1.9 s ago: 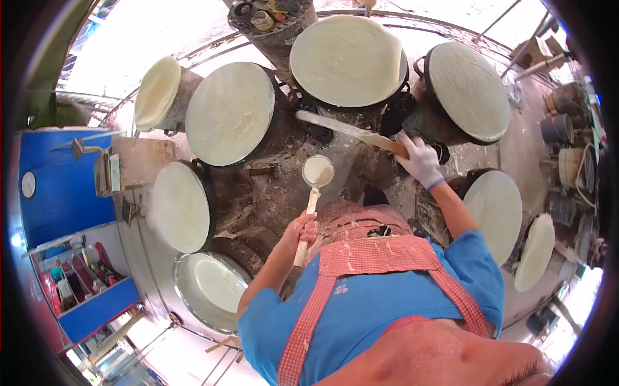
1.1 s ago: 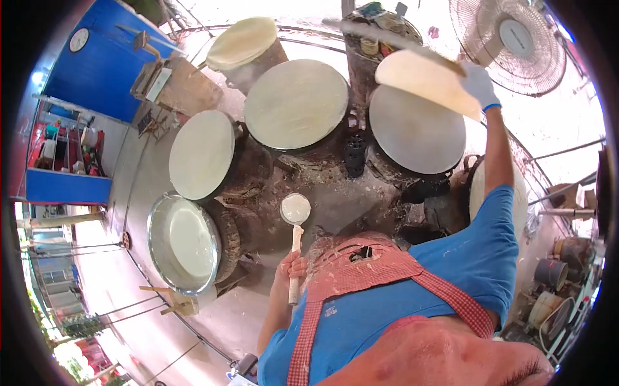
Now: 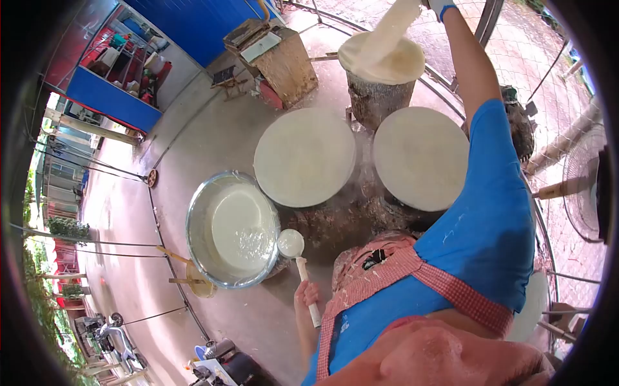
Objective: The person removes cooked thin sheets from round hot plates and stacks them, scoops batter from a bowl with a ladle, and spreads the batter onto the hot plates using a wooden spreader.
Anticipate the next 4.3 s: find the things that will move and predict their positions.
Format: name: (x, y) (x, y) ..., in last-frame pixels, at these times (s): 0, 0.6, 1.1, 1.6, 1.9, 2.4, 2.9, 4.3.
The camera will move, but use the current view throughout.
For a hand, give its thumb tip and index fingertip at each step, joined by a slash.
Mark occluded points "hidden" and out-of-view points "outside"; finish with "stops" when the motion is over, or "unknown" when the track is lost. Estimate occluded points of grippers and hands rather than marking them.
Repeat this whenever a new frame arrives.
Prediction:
metal ladle with wooden handle: (301, 265) (308, 238) (270, 257) (247, 270) (246, 261) (172, 262) (171, 263) (526, 206)
long flat wooden spreader: (414, 4) (427, 63) (331, 89) (252, 254) (253, 246) (236, 250) (220, 249) (517, 289)
thin round cooked sheet: (389, 34) (381, 60) stops
left hand: (303, 280)/(304, 285) (312, 261)/(316, 249) (278, 275)/(279, 262) (250, 271)/(250, 269) (252, 265)/(252, 265) (178, 271)/(181, 272) (178, 280)/(178, 281) (506, 213)/(521, 202)
right hand: outside (409, 81)/(411, 84) (357, 108)/(363, 101) (266, 244)/(271, 234) (270, 250)/(279, 242) (254, 264)/(259, 253) (262, 269)/(266, 266) (507, 298)/(510, 293)

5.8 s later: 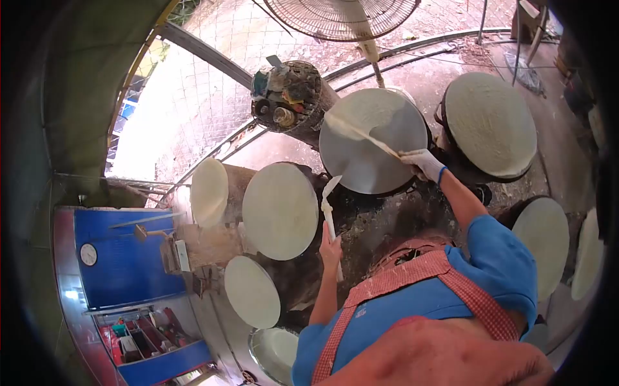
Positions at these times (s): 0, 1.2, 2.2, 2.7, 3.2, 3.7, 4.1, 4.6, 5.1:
metal ladle with wooden handle: (328, 212) (341, 269) (340, 284) (326, 300) (321, 309) (332, 297) (346, 284) (356, 280) (337, 278)
long flat wooden spreader: (369, 139) (376, 151) (433, 163) (381, 208) (406, 193) (407, 164) (411, 148) (413, 112) (390, 159)
left hand: (338, 239)/(324, 223) (357, 285)/(345, 276) (343, 302)/(344, 292) (324, 321)/(330, 308) (323, 335)/(329, 318) (333, 318)/(338, 306) (343, 300)/(350, 295) (357, 298)/(359, 301) (336, 292)/(334, 299)
right hand: (407, 156)/(404, 155) (415, 139)/(414, 143) (481, 160)/(479, 158) (402, 239)/(405, 232) (417, 222)/(420, 215) (419, 200)/(422, 195) (424, 184)/(427, 181) (426, 149)/(425, 147) (419, 198)/(418, 192)

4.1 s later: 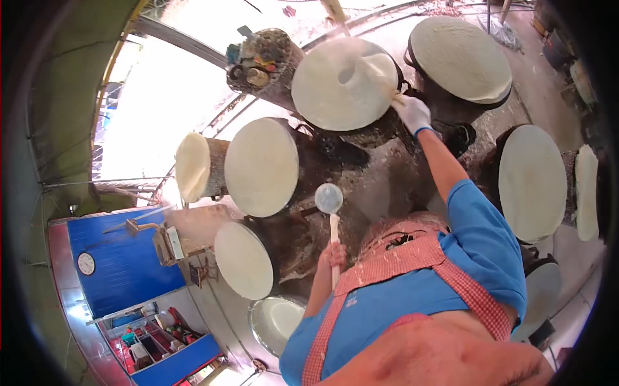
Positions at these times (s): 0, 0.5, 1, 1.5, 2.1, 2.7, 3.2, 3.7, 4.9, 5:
metal ladle with wooden handle: (334, 224) (343, 218) (324, 221) (307, 181) (336, 121) (379, 189) (444, 247) (441, 243) (444, 255) (445, 254)
long flat wooden spreader: (379, 79) (375, 46) (360, 93) (384, 84) (376, 119) (427, 184) (525, 282) (525, 291) stops
left hand: (333, 243)/(339, 237) (347, 239)/(350, 241) (325, 237)/(323, 245) (309, 195)/(309, 204) (347, 123)/(344, 130) (369, 207)/(363, 223) (432, 251)/(427, 257) (433, 246)/(422, 254) (435, 260)/(429, 269) (436, 261)/(430, 269)
right hand: (398, 111)/(402, 110) (394, 77)/(394, 78) (396, 126)/(395, 122) (409, 99)/(412, 97) (400, 144)/(401, 140) (446, 236)/(454, 225) (498, 313)/(500, 314) (500, 323)/(504, 322) (509, 337)/(510, 334) (511, 339)/(512, 335)

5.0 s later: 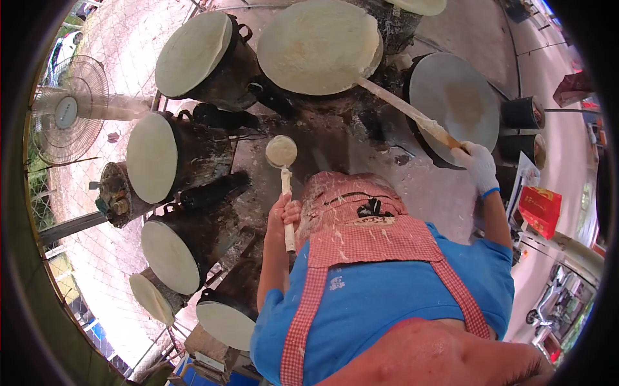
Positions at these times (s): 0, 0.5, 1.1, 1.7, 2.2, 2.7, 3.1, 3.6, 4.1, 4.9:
metal ladle with wooden handle: (285, 179) (285, 181) (273, 188) (253, 172) (267, 140) (262, 128) (239, 132) (210, 167) (207, 167) (228, 141)
long flat wooden spreader: (408, 111) (409, 110) (286, 97) (277, 1) outside (449, 9) (316, 7) (187, 101) (141, 47) outside
thin round cooked sheet: (318, 46) (318, 46) (318, 46) (315, 25) outside outside outside stops
thin round cooked sheet: (193, 53) (193, 53) (193, 53) (193, 53) (193, 53) (193, 53) (193, 53) (193, 53) (176, 49) outside
left hand: (285, 192)/(286, 203) (286, 196)/(288, 197) (277, 203)/(276, 205) (255, 190)/(255, 183) (266, 159)/(267, 168) (261, 145)/(263, 156) (242, 144)/(246, 138) (215, 178)/(217, 173) (210, 177)/(215, 172) (230, 157)/(230, 159)
right hand: (458, 152)/(460, 148) (456, 146)/(458, 141) (339, 114)/(341, 93) (312, 2)/(315, 1) outside (432, 14)/(437, 26) (333, 14)/(340, 11) (216, 64)/(205, 61) (174, 26)/(177, 23) outside

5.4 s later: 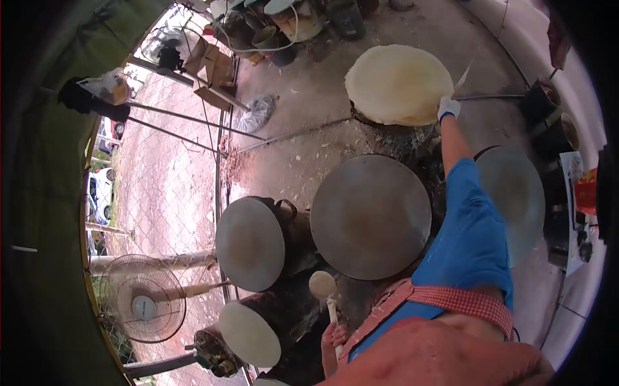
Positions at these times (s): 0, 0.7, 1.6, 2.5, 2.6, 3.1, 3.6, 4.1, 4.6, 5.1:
metal ladle with wooden handle: (332, 307) (309, 343) outside outside outside hidden outside outside (515, 242) (517, 194)
long flat wooden spreader: (460, 82) (243, 244) outside outside outside outside outside (440, 379) (558, 240) (535, 212)
left hand: (333, 321)/(337, 314) (317, 352)/(318, 346) outside outside outside unknown
right hand: (444, 95)/(447, 97) (267, 250)/(276, 253) (327, 372)/(327, 368) outside outside outside outside (477, 358)/(472, 352) (562, 271)/(564, 261) (545, 247)/(543, 240)

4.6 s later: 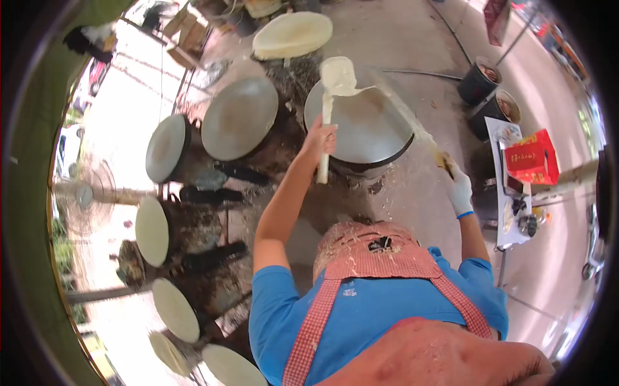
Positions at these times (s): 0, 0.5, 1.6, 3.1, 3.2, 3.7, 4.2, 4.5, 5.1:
metal ladle with wooden handle: (328, 106) (345, 81) (292, 163) (286, 237) (286, 242) (290, 254) (275, 258) (270, 260) (272, 268)
long flat wooden spreader: (418, 128) (384, 106) (371, 117) (359, 125) (363, 120) (367, 126) (427, 162) (344, 174) (391, 147)
left hand: (335, 127)/(334, 119) (343, 109)/(338, 87) (293, 190)/(287, 171) (304, 250)/(291, 244) (303, 253)/(292, 248) (304, 266)/(293, 260) (286, 274)/(280, 267) (277, 277)/(274, 272) (275, 290)/(279, 276)
right hand: (440, 169)/(442, 160) (410, 146)/(410, 142) (390, 139)/(387, 139) (398, 123)/(394, 124) (405, 115)/(399, 117) (407, 114)/(400, 114) (465, 194)/(462, 189) (365, 207)/(367, 201) (395, 188)/(398, 184)

